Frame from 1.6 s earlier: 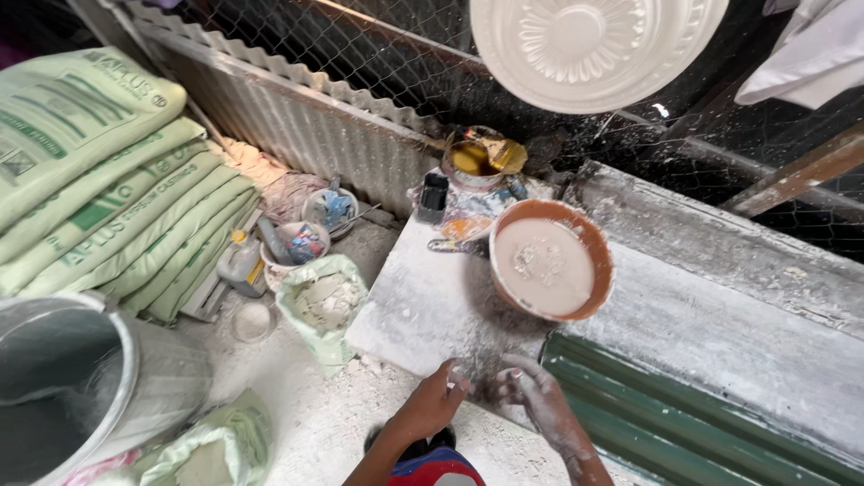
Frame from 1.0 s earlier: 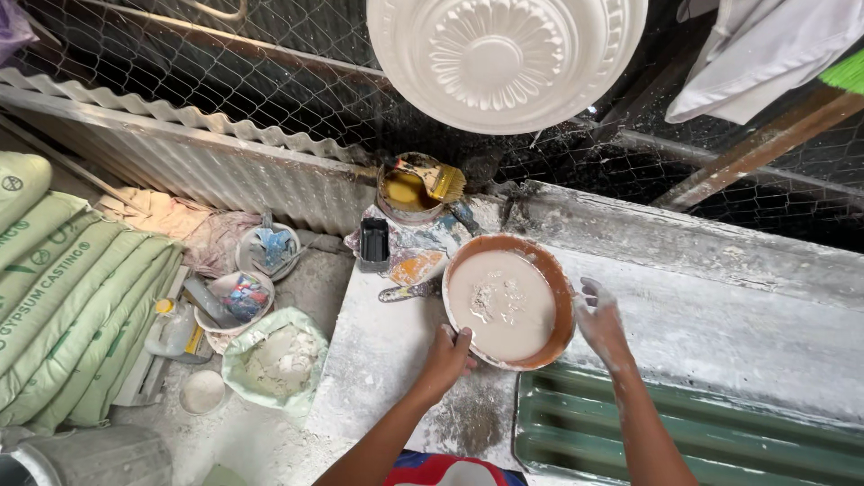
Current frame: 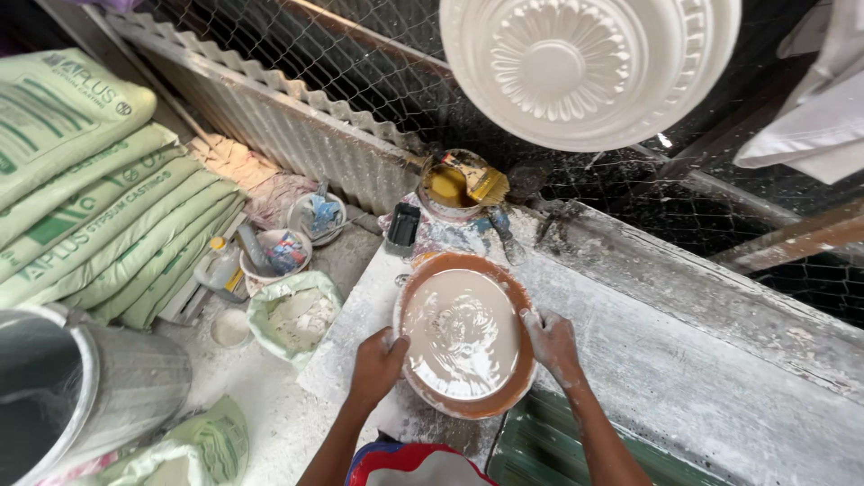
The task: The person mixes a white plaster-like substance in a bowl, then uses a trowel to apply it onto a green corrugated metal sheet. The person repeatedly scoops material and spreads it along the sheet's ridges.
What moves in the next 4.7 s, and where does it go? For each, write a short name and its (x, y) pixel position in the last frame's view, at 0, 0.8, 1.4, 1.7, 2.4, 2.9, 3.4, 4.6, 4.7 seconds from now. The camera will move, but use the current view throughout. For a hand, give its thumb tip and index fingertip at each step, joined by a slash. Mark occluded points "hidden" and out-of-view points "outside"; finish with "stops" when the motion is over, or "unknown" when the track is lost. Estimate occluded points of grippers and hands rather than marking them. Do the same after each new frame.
orange plastic mixing bowl: (466, 335) (432, 370) (414, 365) (407, 369) (435, 373) (432, 379) (406, 368) stops
left hand: (405, 338)/(407, 346) (368, 380)/(382, 390) (366, 321)/(353, 304) (361, 323)/(352, 305) (366, 323)/(356, 312) (364, 321)/(350, 307) (352, 318)/(343, 301) (356, 318)/(350, 301) (357, 318)/(351, 303)
right hand: (525, 310)/(533, 331) (498, 340)/(512, 343) (405, 338)/(410, 327) (417, 352)/(424, 341) (431, 350)/(432, 345) (415, 388)/(425, 364) (430, 392)/(432, 393) (422, 379)/(426, 376) (424, 380)/(429, 377)

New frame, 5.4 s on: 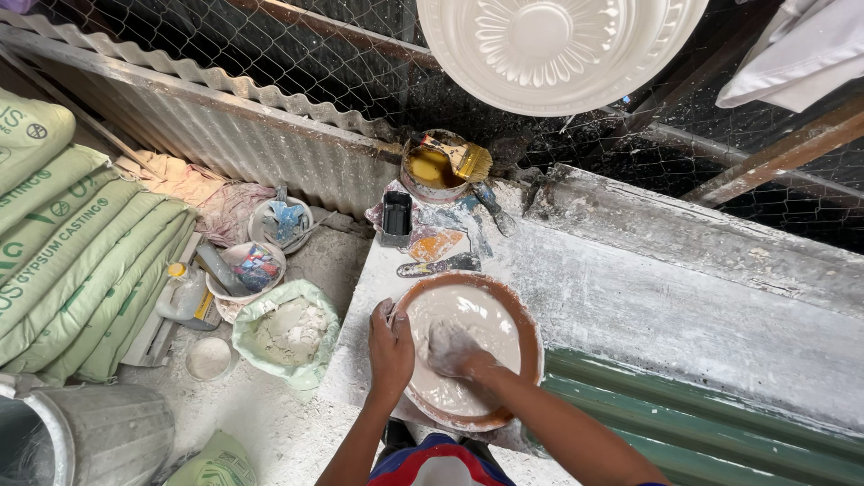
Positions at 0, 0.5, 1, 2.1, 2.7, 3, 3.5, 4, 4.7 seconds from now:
right hand: (443, 357)/(443, 358) (443, 383)/(443, 382) (465, 374)/(464, 371) (439, 377)/(438, 374) (439, 371)/(442, 370) (423, 368)/(423, 348) (457, 359)/(462, 359) (442, 367)/(444, 363) (442, 377)/(443, 362)

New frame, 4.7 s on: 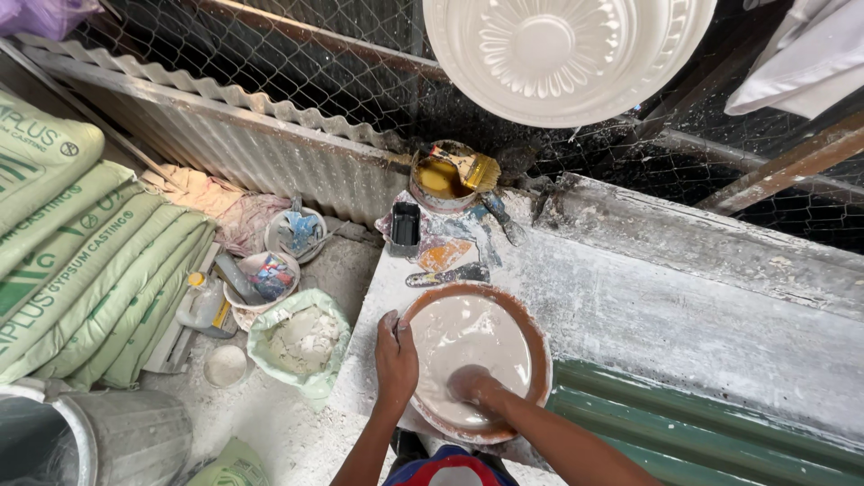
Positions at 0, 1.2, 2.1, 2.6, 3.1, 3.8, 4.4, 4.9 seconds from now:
black rectangular plastic scoop: (405, 227) (405, 227) (366, 304) (362, 332) (340, 321) (391, 304) stops
left hand: (402, 323)/(394, 312) (387, 274)/(376, 266) (360, 310)/(337, 275) (354, 346)/(342, 320) (331, 328)/(327, 320) (369, 317)/(355, 296) stops
right hand: (452, 392)/(453, 377) (447, 380)/(454, 354) (444, 371)/(459, 376) (444, 386)/(451, 390) (435, 364)/(429, 348) (456, 397)/(460, 397) (441, 376)/(451, 379) (431, 374)/(434, 370)

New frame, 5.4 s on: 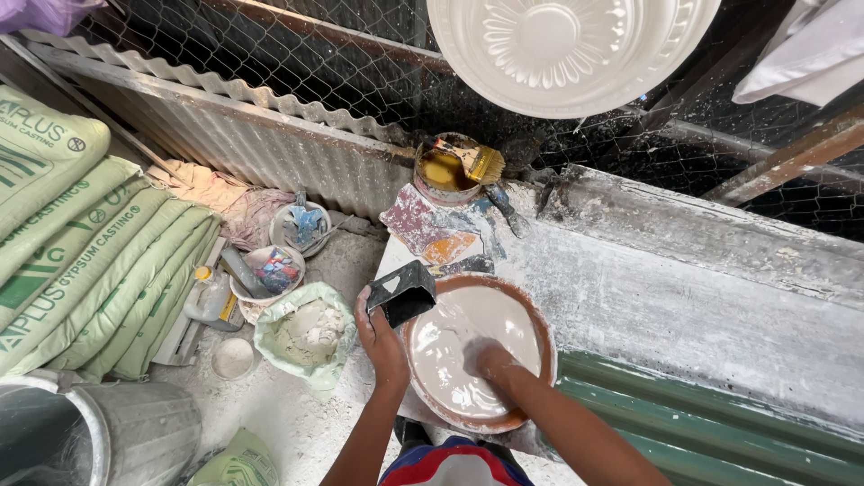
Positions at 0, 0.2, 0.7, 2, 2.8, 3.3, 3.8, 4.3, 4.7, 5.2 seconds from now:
orange plastic mixing bowl: (475, 354) (475, 354) (475, 354) (475, 354) (475, 354) (475, 354) (489, 341) (552, 343) stops
black rectangular plastic scoop: (401, 293) (403, 294) (406, 292) (400, 292) (403, 291) (403, 291) (471, 320) (478, 321) (471, 321) (462, 321)
left hand: (373, 309)/(369, 288) (375, 309)/(371, 288) (379, 310)/(373, 289) (371, 309)/(367, 286) (373, 309)/(369, 287) (373, 313)/(366, 286) (464, 334)/(446, 305) (495, 341)/(481, 313) (474, 322)/(457, 320) (445, 329)/(438, 311)
right hand: (472, 361)/(478, 357) (479, 382)/(481, 380) (464, 367)/(467, 366) (476, 375)/(478, 371) (463, 321)/(472, 328) (475, 320)/(487, 329) (571, 331)/(560, 322) (693, 381)/(679, 375) (706, 394)/(692, 387) (697, 394)/(685, 388)

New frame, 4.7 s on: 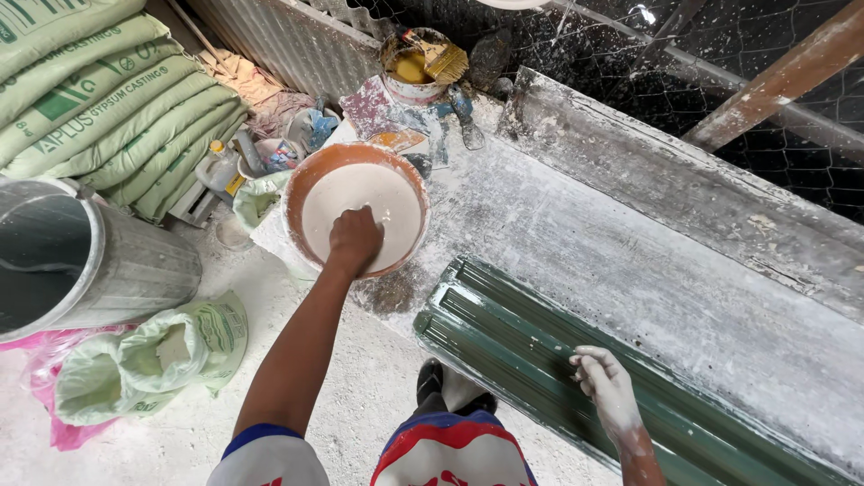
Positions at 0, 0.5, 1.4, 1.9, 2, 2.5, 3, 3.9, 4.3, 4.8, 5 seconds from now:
black rectangular plastic scoop: (359, 213) (357, 214) (345, 195) (385, 205) (408, 216) (471, 270) (444, 264) (442, 266) (459, 267) (506, 286) (528, 301)
left hand: (377, 225)/(365, 221) (332, 213)/(337, 199) (311, 201)/(317, 201) (353, 216)/(362, 187) (377, 223)/(385, 195) (446, 267)/(449, 249) (421, 265)/(426, 249) (421, 268)/(419, 250) (438, 268)/(441, 247) (485, 284)/(494, 263) (509, 298)/(517, 274)
right hand: (587, 361)/(578, 352) (576, 357)/(567, 348) (559, 370)/(552, 363) (540, 363)/(534, 356) (543, 364)/(536, 357) (576, 391)/(569, 381) (581, 396)/(574, 387) (580, 393)/(572, 384) (580, 396)/(573, 387) (595, 422)/(589, 411) (610, 446)/(603, 433)

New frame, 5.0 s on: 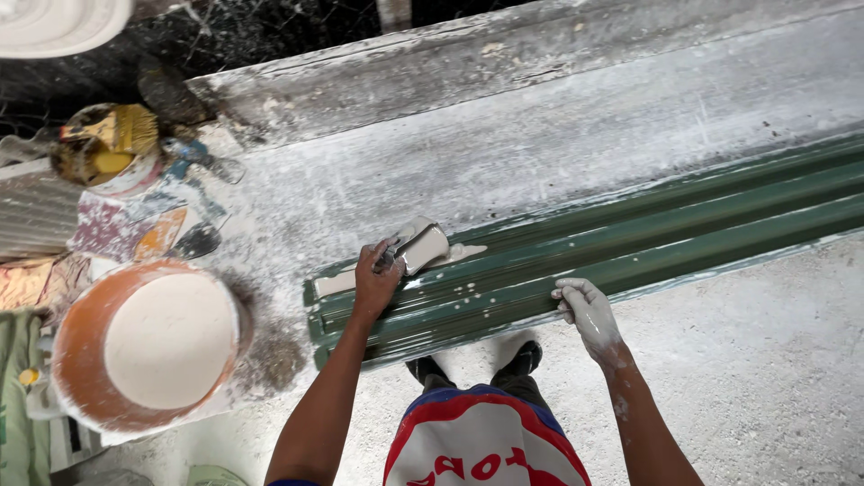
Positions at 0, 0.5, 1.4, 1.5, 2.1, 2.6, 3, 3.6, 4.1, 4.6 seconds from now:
black rectangular plastic scoop: (419, 248) (515, 223) (760, 163) (807, 148) outside outside outside outside outside outside
left hand: (403, 261)/(392, 238) (501, 236)/(493, 215) (741, 169)/(743, 148) (784, 158)/(791, 136) outside outside outside outside outside outside
right hand: (567, 289)/(557, 284) (679, 284)/(667, 279) outside outside outside outside outside outside outside outside

